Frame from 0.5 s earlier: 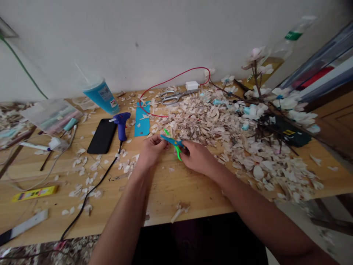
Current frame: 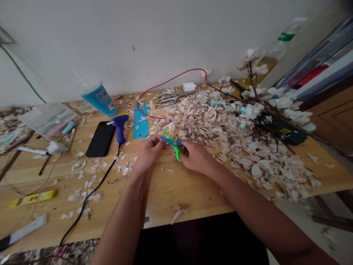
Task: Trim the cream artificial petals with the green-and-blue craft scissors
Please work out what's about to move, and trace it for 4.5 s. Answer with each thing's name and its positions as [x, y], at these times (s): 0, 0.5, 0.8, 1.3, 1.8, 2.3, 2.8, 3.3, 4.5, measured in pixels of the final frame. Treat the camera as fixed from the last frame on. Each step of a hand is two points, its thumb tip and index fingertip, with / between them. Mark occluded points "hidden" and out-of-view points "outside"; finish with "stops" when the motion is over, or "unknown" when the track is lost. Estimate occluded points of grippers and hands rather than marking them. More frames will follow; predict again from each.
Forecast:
left hand: [167, 140]/[167, 144] [168, 142]/[167, 147] [166, 140]/[167, 146] [168, 141]/[166, 149] [165, 138]/[162, 138] [164, 137]/[162, 139] [165, 141]/[163, 145] [168, 143]/[164, 147] [169, 143]/[168, 145]
right hand: [180, 154]/[182, 153] [181, 155]/[182, 154] [181, 154]/[183, 154] [181, 154]/[182, 155] [184, 146]/[182, 138] [184, 150]/[184, 149] [179, 154]/[183, 155] [178, 155]/[182, 156] [181, 152]/[183, 151]

